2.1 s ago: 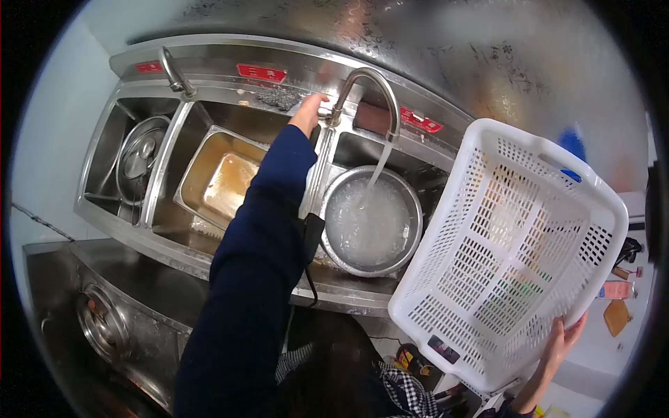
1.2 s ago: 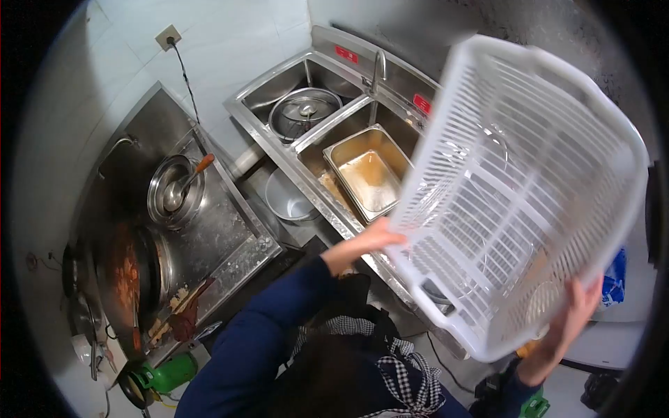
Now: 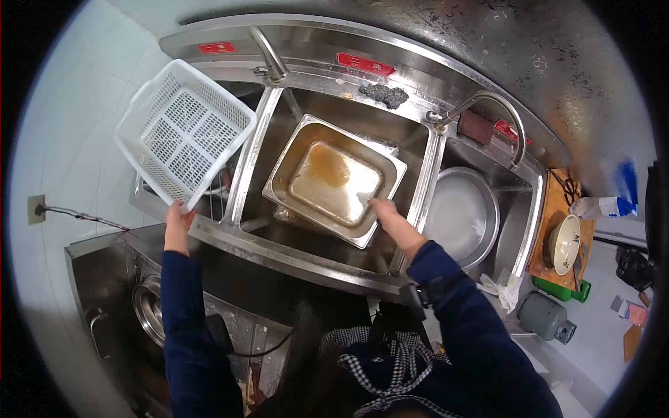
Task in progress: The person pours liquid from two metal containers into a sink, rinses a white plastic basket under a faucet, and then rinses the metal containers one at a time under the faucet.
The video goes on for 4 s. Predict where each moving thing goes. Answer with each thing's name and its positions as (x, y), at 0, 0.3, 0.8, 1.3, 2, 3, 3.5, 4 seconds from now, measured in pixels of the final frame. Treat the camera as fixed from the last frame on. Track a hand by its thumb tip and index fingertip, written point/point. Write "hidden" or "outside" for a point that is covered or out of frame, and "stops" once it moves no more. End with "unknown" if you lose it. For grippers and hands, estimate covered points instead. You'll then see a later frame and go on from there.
deep rectangular steel pan: (334, 180) (336, 179) (330, 177) (329, 163) (517, 257) (530, 193) (520, 162) (533, 177)
left hand: (178, 203)/(176, 204) (261, 182)/(255, 164) (277, 178)/(270, 181) (256, 165)/(253, 169) (460, 208)/(460, 215) (462, 225)/(464, 223) (462, 213)/(469, 215) (469, 220)/(475, 223)
right hand: (369, 200)/(379, 205) (377, 198)/(388, 201) (377, 172)/(382, 173) (404, 164)/(413, 156) (553, 278)/(554, 273) (559, 138)/(556, 127) (533, 86)/(534, 83) (557, 119)/(554, 115)

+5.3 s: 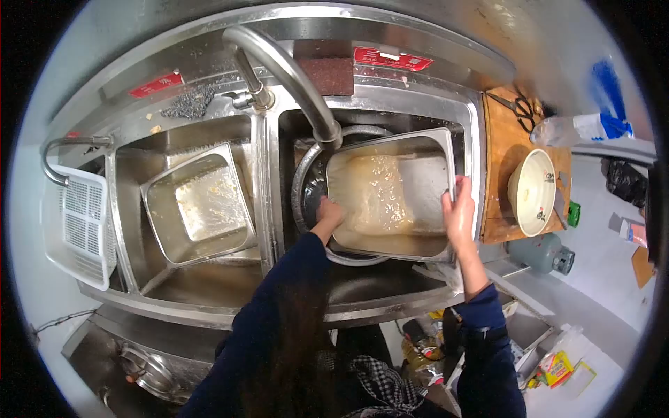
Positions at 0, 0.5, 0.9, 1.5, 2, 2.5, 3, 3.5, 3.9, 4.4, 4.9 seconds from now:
deep rectangular steel pan: (391, 195) (360, 217) (375, 192) (379, 208) (370, 204) (368, 204) (367, 208) (375, 204) (373, 211) (371, 215) (364, 211)
left hand: (339, 203)/(329, 201) (322, 231)/(316, 223) (382, 220)/(376, 214) (358, 224)/(353, 224) (347, 218)/(344, 216) (345, 218)/(342, 215) (335, 215)/(333, 211) (337, 213)/(335, 206) (334, 215)/(334, 207) stops
right hand: (448, 195)/(457, 180) (400, 224)/(415, 201) (355, 206)/(358, 188) (326, 246)/(316, 237) (360, 188)/(356, 174) (323, 238)/(318, 229) (320, 267)/(303, 256) (373, 236)/(374, 219) (456, 274)/(485, 259) (425, 250)/(434, 232) (336, 237)/(336, 223)

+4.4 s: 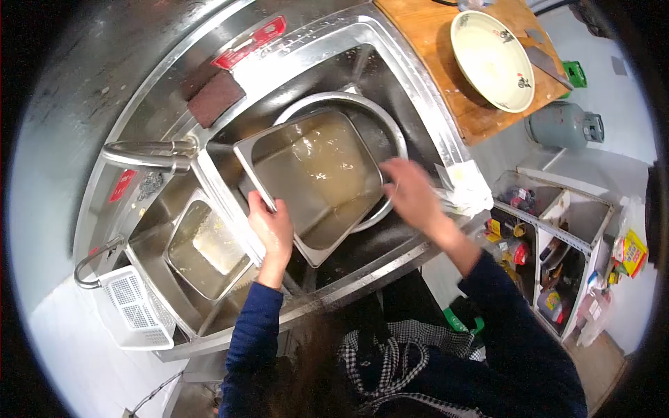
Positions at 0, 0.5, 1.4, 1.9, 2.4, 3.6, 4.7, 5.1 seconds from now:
deep rectangular steel pan: (310, 183) (302, 183) (300, 176) (300, 176) (303, 176) (377, 194) (332, 165) (341, 153)
left hand: (275, 200)/(268, 198) (274, 200)/(268, 198) (271, 196)/(263, 190) (271, 197)/(262, 194) (271, 197)/(263, 194) (300, 212)/(311, 216) (285, 201)/(284, 206) (243, 177)/(235, 170)
right hand: (393, 187)/(392, 163) (321, 213)/(320, 201) (351, 194)/(339, 189) (287, 158)/(284, 152) (332, 179)/(324, 166) (433, 118)/(439, 117) (402, 112)/(403, 94) (427, 147)/(420, 124)

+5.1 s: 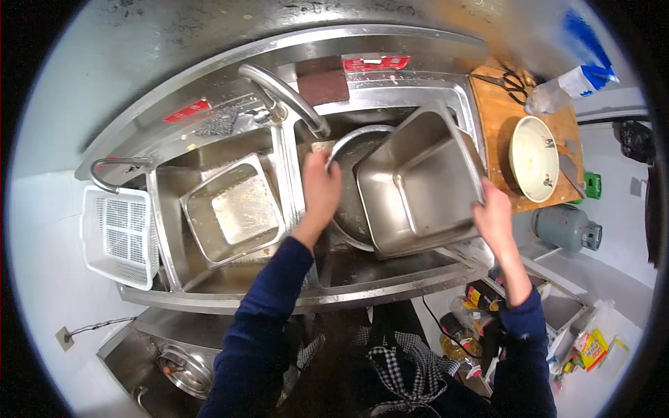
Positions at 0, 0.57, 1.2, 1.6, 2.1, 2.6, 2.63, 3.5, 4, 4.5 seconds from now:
deep rectangular steel pan: (421, 183) (397, 192) (423, 190) (427, 175) (411, 180) (346, 203) (342, 199) (368, 183) (378, 181) (387, 187)
left hand: (331, 165)/(326, 156) (256, 94)/(253, 92) (350, 172)/(363, 173) (363, 219)/(372, 204) (331, 180)/(328, 177) (323, 211)/(317, 212) (323, 209)/(317, 209) (322, 206)/(322, 207) (316, 204)/(321, 205) (327, 205)/(331, 205)
right hand: (481, 203)/(481, 187) (485, 243)/(480, 216) (495, 255)/(502, 252) (497, 244)/(498, 242) (493, 223)/(496, 204) (370, 173)/(372, 152) (372, 176)/(373, 156) (374, 189)/(375, 172) (380, 197)/(375, 177) (362, 210)/(370, 193)

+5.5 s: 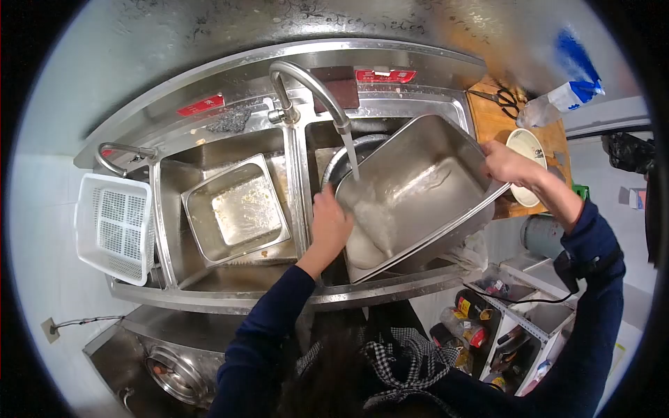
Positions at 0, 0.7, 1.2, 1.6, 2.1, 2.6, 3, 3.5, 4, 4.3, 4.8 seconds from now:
deep rectangular steel pan: (418, 199) (420, 188) (410, 210) (405, 212) (389, 187) (415, 185) (401, 195) (374, 206) (373, 205) (371, 205) (368, 194)
left hand: (352, 217)/(343, 200) (353, 173)/(351, 161) (353, 227)/(355, 229) (350, 228)/(361, 247) (336, 230)/(332, 222) (409, 203)/(408, 195) (368, 189)/(371, 207) (336, 195)/(348, 200) (340, 194)/(350, 197) (338, 193)/(346, 196) (310, 188)/(324, 188)
right hand: (486, 170)/(481, 164) (495, 161)/(484, 146) (462, 143)/(456, 128) (438, 132)/(434, 123) (441, 116)/(438, 110) (426, 123)/(424, 124) (431, 117)/(434, 101) (354, 173)/(346, 139) (364, 183)/(357, 152) (358, 192)/(352, 160) (437, 175)/(423, 190)

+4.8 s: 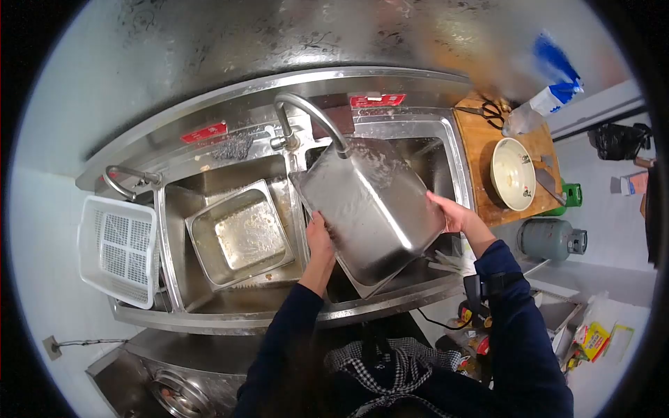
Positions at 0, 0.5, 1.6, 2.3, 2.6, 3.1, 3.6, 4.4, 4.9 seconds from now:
deep rectangular steel pan: (368, 212) (402, 213) (395, 190) (378, 183) (389, 152) (408, 201) (402, 211) (407, 175) (392, 218)
left hand: (314, 210)/(327, 210) (340, 216)/(355, 214) (363, 191)/(364, 171) (344, 223)/(362, 220) (337, 169)/(331, 147) (362, 176)/(365, 179) (347, 168)/(370, 168) (363, 162)/(353, 144) (272, 135)/(256, 127)
right hand: (430, 190)/(418, 206) (443, 201)/(431, 207) (419, 168)/(416, 173) (401, 131)/(398, 132) (402, 146)/(405, 142) (441, 223)/(441, 196) (429, 261)/(426, 232) (452, 186)/(450, 204) (444, 223)/(457, 236)

